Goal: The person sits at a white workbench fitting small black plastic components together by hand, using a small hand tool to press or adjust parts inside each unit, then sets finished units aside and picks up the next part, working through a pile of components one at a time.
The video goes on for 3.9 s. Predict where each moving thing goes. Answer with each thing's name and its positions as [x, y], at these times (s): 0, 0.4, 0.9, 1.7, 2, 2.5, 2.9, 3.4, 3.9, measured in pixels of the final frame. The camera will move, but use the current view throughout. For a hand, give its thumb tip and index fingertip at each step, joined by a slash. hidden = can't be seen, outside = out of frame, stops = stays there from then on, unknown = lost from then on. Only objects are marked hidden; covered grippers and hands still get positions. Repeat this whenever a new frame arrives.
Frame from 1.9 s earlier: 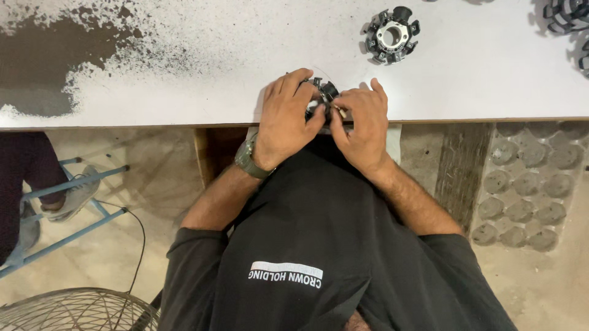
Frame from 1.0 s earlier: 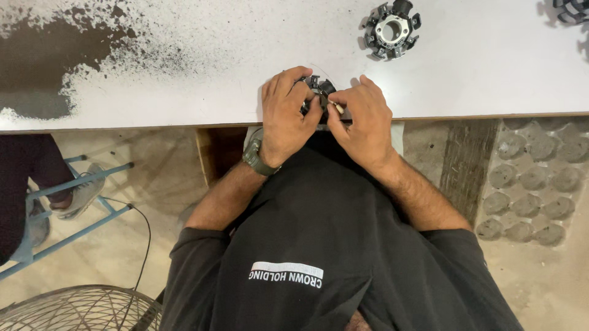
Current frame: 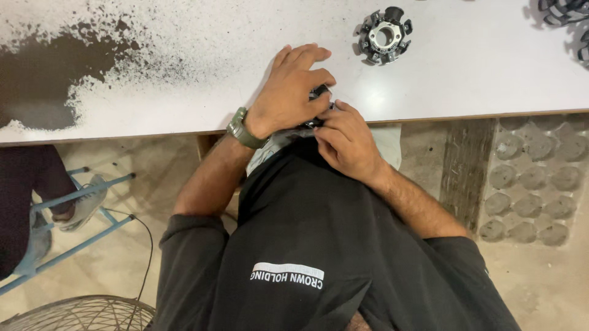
black stator ring with metal hub: [313, 106] [311, 107] [311, 109] [312, 112] [313, 111] [311, 112] [313, 111] [395, 31] outside
small blade with taped handle: hidden hidden hidden [336, 123] [330, 119] [330, 125] [337, 117] [464, 73] [475, 78]
left hand: [324, 94]/[327, 82] [301, 101]/[301, 95] [301, 102]/[301, 94] [299, 102]/[300, 93] [300, 105]/[299, 98] [296, 111]/[295, 105] [302, 106]/[281, 79] [400, 66]/outside outside
right hand: [320, 135]/[319, 131] [321, 132]/[320, 128] [322, 129]/[323, 124] [326, 119]/[328, 113] [322, 116]/[324, 109] [320, 116]/[321, 111] [334, 109]/[335, 104] [461, 77]/[474, 73] [476, 82]/[492, 78]

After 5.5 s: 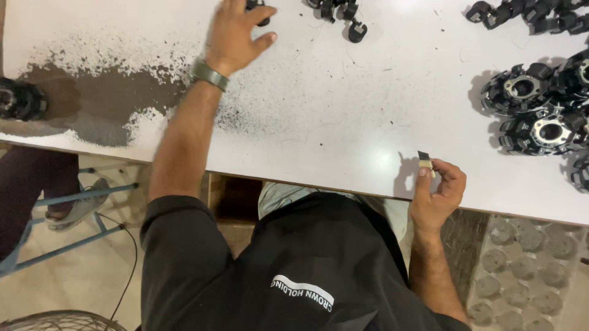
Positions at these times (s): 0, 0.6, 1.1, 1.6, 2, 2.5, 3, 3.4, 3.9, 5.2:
small blade with taped handle: [425, 163] [417, 180] [368, 177] [364, 173] [356, 194] [357, 196] [357, 203] [351, 197] [348, 191] [368, 174]
small black coil bobbin: hidden [366, 183] [376, 205] [371, 201] [371, 203] [370, 202] [371, 199] [368, 197] [365, 196] [380, 203]
left hand: [286, 33]/[282, 4] [343, 151]/[336, 125] [337, 182]/[348, 167] [343, 208]/[348, 197] [336, 189]/[338, 184] [337, 189]/[340, 185] [342, 188]/[342, 185] [337, 185]/[338, 185] stops
right hand: [424, 167]/[440, 160] [418, 186]/[429, 179] [359, 199]/[364, 186] [346, 191]/[360, 179] [354, 197]/[358, 197] [352, 194]/[357, 193] [350, 197]/[355, 196] [350, 198]/[354, 202] [350, 191]/[351, 195] [350, 193]/[361, 181]

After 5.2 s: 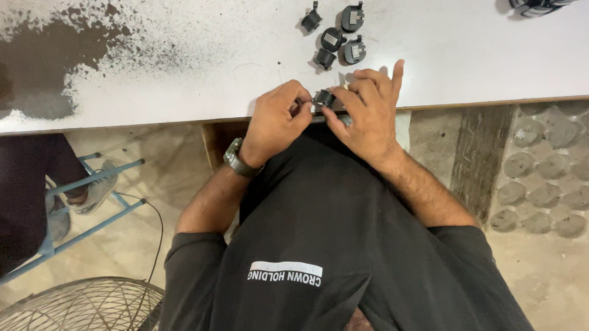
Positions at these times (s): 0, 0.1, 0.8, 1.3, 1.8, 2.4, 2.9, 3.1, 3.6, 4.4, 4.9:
small blade with taped handle: [343, 84] [346, 98] [342, 113] [364, 91] [340, 76] [340, 111] [335, 113] [335, 113] [335, 118] [327, 112] [341, 74]
small black coil bobbin: [324, 98] [323, 98] [330, 95] [435, 48] stops
small black coil bobbin: [324, 58] [324, 58] [324, 58] [314, 84] [322, 89] stops
left hand: [309, 104]/[305, 101] [312, 106]/[306, 103] [322, 103]/[318, 96] [313, 93]/[321, 72] [316, 106]/[325, 95] [315, 116]/[306, 101] [310, 103]/[309, 101] [315, 106]/[314, 105] [309, 102]/[309, 101] [308, 102]/[307, 96] [307, 93]/[307, 85]
right hand: [327, 111]/[335, 93] [333, 113]/[337, 105] [342, 110]/[340, 109] [354, 114]/[356, 101] [325, 105]/[333, 86] [339, 114]/[342, 106] [331, 110]/[331, 104] [330, 111]/[330, 105] [330, 111]/[330, 109] [327, 107]/[322, 105] [320, 100]/[328, 81]

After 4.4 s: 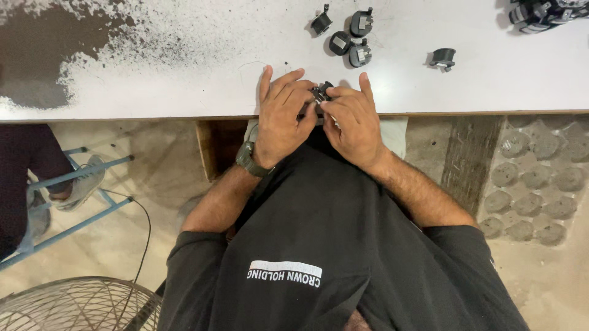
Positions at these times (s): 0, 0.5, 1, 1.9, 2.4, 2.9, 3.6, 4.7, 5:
small blade with taped handle: [329, 115] [345, 78] [342, 79] [337, 123] [349, 116] [377, 81] [357, 105] [340, 116] [335, 115]
small black coil bobbin: [323, 93] [326, 93] [328, 95] [329, 97] [349, 97] [426, 51] stops
small black coil bobbin: [360, 55] [360, 55] [360, 55] [360, 55] [360, 55] [347, 75] [336, 95] stops
left hand: [311, 104]/[311, 98] [311, 95]/[312, 87] [313, 101]/[314, 93] [315, 103]/[311, 101] [335, 106]/[332, 98] [352, 86]/[339, 62] [321, 105]/[323, 98] [319, 106]/[319, 103] [321, 109]/[321, 105]
right hand: [329, 110]/[326, 108] [322, 103]/[332, 85] [325, 109]/[332, 91] [330, 118]/[333, 113] [352, 115]/[349, 109] [358, 108]/[366, 89] [346, 116]/[346, 107] [338, 119]/[340, 117] [337, 118]/[335, 117]

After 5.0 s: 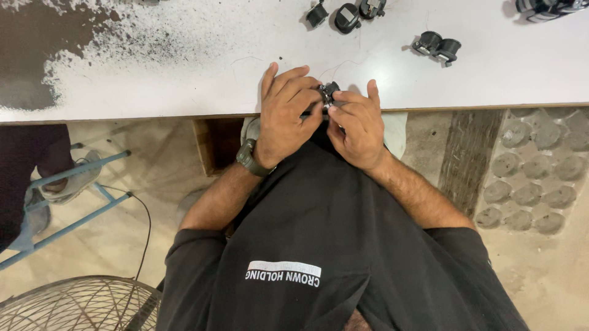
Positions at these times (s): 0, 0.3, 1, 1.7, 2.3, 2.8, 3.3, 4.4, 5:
small blade with taped handle: [332, 109] [332, 109] [353, 76] [352, 95] [342, 117] [340, 113] [369, 99] [337, 48] [353, 108]
small black coil bobbin: [329, 92] [328, 90] [335, 87] [334, 91] [335, 90] [336, 88] [365, 69] [407, 35] [407, 35]
small black coil bobbin: [317, 14] [317, 14] [317, 14] [317, 14] [317, 14] [317, 14] [317, 14] [326, 66] [342, 89]
left hand: [318, 104]/[318, 100] [315, 103]/[315, 99] [313, 93]/[315, 87] [317, 97]/[313, 93] [323, 98]/[318, 84] [319, 93]/[319, 90] [325, 62]/[312, 47] [309, 80]/[307, 74] [335, 106]/[330, 88]
right hand: [335, 112]/[333, 113] [335, 108]/[329, 105] [332, 102]/[342, 85] [339, 110]/[342, 99] [336, 111]/[340, 106] [335, 109]/[337, 103] [363, 90]/[365, 82] [334, 83]/[332, 62] [350, 112]/[356, 102]

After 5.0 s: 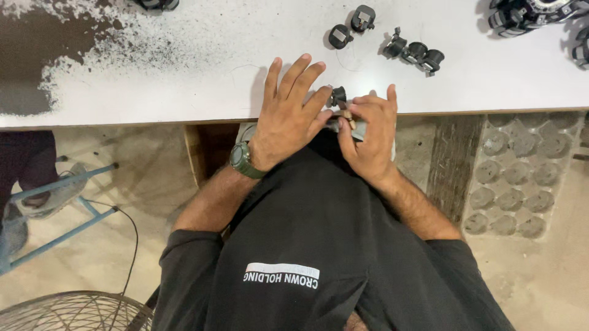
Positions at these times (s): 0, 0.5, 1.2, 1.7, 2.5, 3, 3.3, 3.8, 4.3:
small blade with taped handle: [347, 114] [346, 120] [348, 119] [344, 120] [333, 113] [358, 91] [353, 79] [353, 81] [349, 83]
left hand: [329, 112]/[325, 95] [323, 104]/[325, 101] [329, 108]/[338, 92] [323, 110]/[325, 105] [317, 104]/[320, 99] [318, 91]/[315, 78] [322, 88]/[321, 86] [312, 100]/[314, 86] [314, 97]/[316, 93]
right hand: [344, 118]/[350, 108] [339, 116]/[343, 107] [339, 113]/[344, 106] [336, 114]/[341, 107] [335, 114]/[336, 112] [349, 106]/[349, 94] [331, 103]/[342, 84] [332, 104]/[344, 88] [326, 108]/[340, 92]

